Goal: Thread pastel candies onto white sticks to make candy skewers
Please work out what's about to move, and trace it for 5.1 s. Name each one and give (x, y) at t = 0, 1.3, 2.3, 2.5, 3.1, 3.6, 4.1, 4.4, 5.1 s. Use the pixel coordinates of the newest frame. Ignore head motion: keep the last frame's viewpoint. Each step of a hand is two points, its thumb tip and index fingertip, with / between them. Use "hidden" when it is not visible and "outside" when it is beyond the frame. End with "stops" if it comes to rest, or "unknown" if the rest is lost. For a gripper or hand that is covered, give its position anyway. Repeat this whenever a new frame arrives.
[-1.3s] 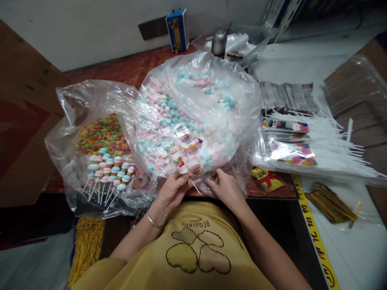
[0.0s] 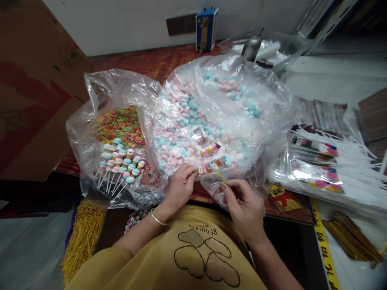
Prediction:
wrapped candy skewer: (210, 168) (213, 155) (221, 158) (205, 186) (202, 173) (157, 170) hidden hidden hidden
printed clear candy wrapper: (208, 148) (208, 148) (208, 148) (208, 148) (208, 148) (208, 148) (208, 148) (208, 148) (199, 151)
left hand: (197, 173)/(203, 176) (211, 171)/(208, 172) (207, 169)/(212, 170) (197, 169)/(201, 158) (189, 182)/(203, 188) (161, 192)/(160, 174) unknown
right hand: (223, 185)/(221, 187) (209, 173)/(210, 169) (207, 172)/(208, 174) (214, 175)/(213, 180) (205, 179)/(205, 186) (162, 191)/(159, 195) (188, 167)/(188, 169) (212, 149)/(213, 145) (208, 154)/(204, 149)

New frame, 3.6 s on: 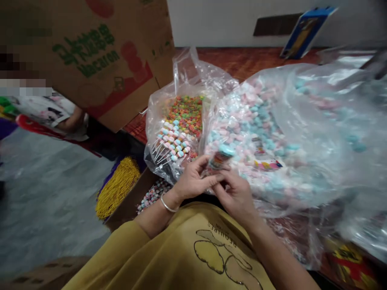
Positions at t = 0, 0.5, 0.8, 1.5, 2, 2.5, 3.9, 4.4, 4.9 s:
printed clear candy wrapper: (265, 163) (265, 163) (265, 163) (259, 159) (265, 168) (301, 158) (261, 167) (259, 172) (260, 172)
printed clear candy wrapper: hidden hidden hidden hidden (267, 164) (264, 155) stops
right hand: (215, 180)/(211, 182) (246, 170)/(242, 172) (275, 163)/(275, 160) (270, 166)/(268, 160) (269, 174)/(277, 167) (327, 167)/(315, 169) (271, 173)/(268, 186) (276, 174)/(270, 181) (270, 176)/(263, 180)

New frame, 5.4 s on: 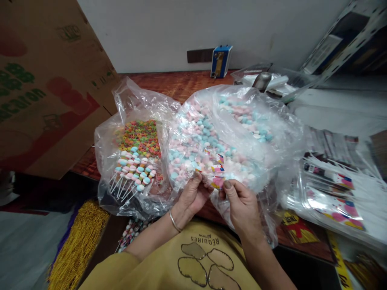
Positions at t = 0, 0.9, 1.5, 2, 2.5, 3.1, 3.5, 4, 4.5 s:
printed clear candy wrapper: (212, 180) (218, 184) (209, 180) (206, 178) (202, 179) (197, 175) (193, 177) (100, 218) (94, 222)
left hand: (200, 173)/(201, 178) (211, 178)/(206, 180) (201, 171)/(199, 176) (197, 174)/(196, 174) unknown
right hand: (224, 182)/(223, 197) (229, 185)/(219, 181) (229, 187)/(226, 175) (206, 193)/(204, 184) (203, 190)/(199, 183) (203, 191)/(197, 176) (198, 189)/(193, 180) (151, 192)/(146, 193) (124, 194)/(126, 198)

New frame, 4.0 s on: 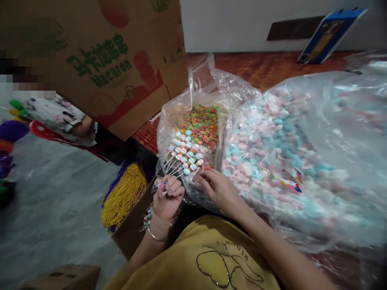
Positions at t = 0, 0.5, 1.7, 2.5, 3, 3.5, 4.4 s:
printed clear candy wrapper: (162, 188) (153, 188) (241, 178) (259, 192) (256, 193) (260, 193) (267, 193)
pastel candy skewer: hidden (188, 169) (275, 203) (289, 222) (296, 227) (294, 226) (290, 225)
left hand: (163, 184)/(164, 188) (153, 186)/(154, 193) (238, 170)/(230, 177) (254, 182)/(240, 182) (259, 184)/(244, 183) unknown
right hand: (203, 181)/(198, 179) (172, 171)/(173, 176) (321, 255)/(301, 239) outside/(335, 264) outside/(331, 268) outside/(334, 275) (352, 287)/(333, 277)

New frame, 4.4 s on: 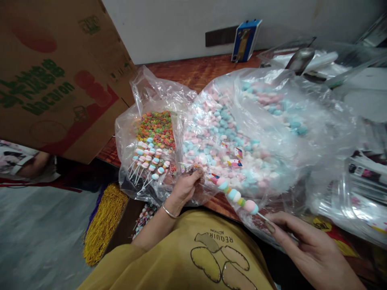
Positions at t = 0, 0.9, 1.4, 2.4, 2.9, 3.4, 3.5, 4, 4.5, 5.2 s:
printed clear candy wrapper: (210, 176) (214, 180) (214, 179) (214, 169) (214, 168) (220, 168) (218, 166) (222, 170) (220, 168) (218, 175)
pastel candy skewer: (233, 196) (232, 197) (229, 194) (222, 185) (222, 186) (228, 184) (228, 183) (229, 181) (224, 176) (220, 180)
left hand: (203, 169)/(199, 172) (211, 170)/(209, 168) (214, 168)/(213, 164) (219, 164)/(219, 166) (220, 166)/(221, 168) (221, 169)/(225, 165) (213, 163)/(220, 155) (228, 160)/(229, 163) (228, 164)/(231, 167) (223, 156)/(221, 159)
right hand: (269, 227)/(262, 224) (262, 223)/(260, 229) (254, 218)/(248, 229) (235, 206)/(230, 215) (232, 208)/(227, 206) (237, 206)/(233, 201) (239, 206)/(234, 201) (237, 199)/(232, 202) (234, 204)/(230, 201) (230, 205)/(221, 204)

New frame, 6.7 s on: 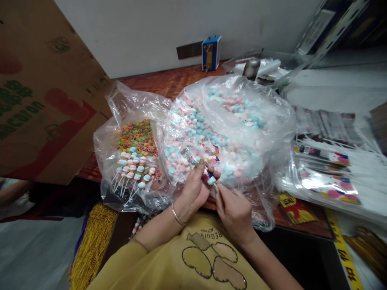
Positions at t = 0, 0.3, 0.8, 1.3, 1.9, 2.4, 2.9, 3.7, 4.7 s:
left hand: (206, 157)/(206, 166) (205, 159)/(208, 167) (202, 156)/(203, 154) (192, 150)/(197, 154) (200, 154)/(207, 160) (204, 159)/(204, 160) (200, 157)/(206, 166) (212, 166)/(212, 169) (199, 148)/(203, 154)
right hand: (215, 190)/(212, 190) (218, 186)/(215, 194) (216, 188)/(212, 189) (221, 196)/(217, 189) (218, 183)/(214, 194) (221, 188)/(217, 190) (222, 191)/(217, 188) (218, 190)/(214, 186) (215, 190)/(214, 187)

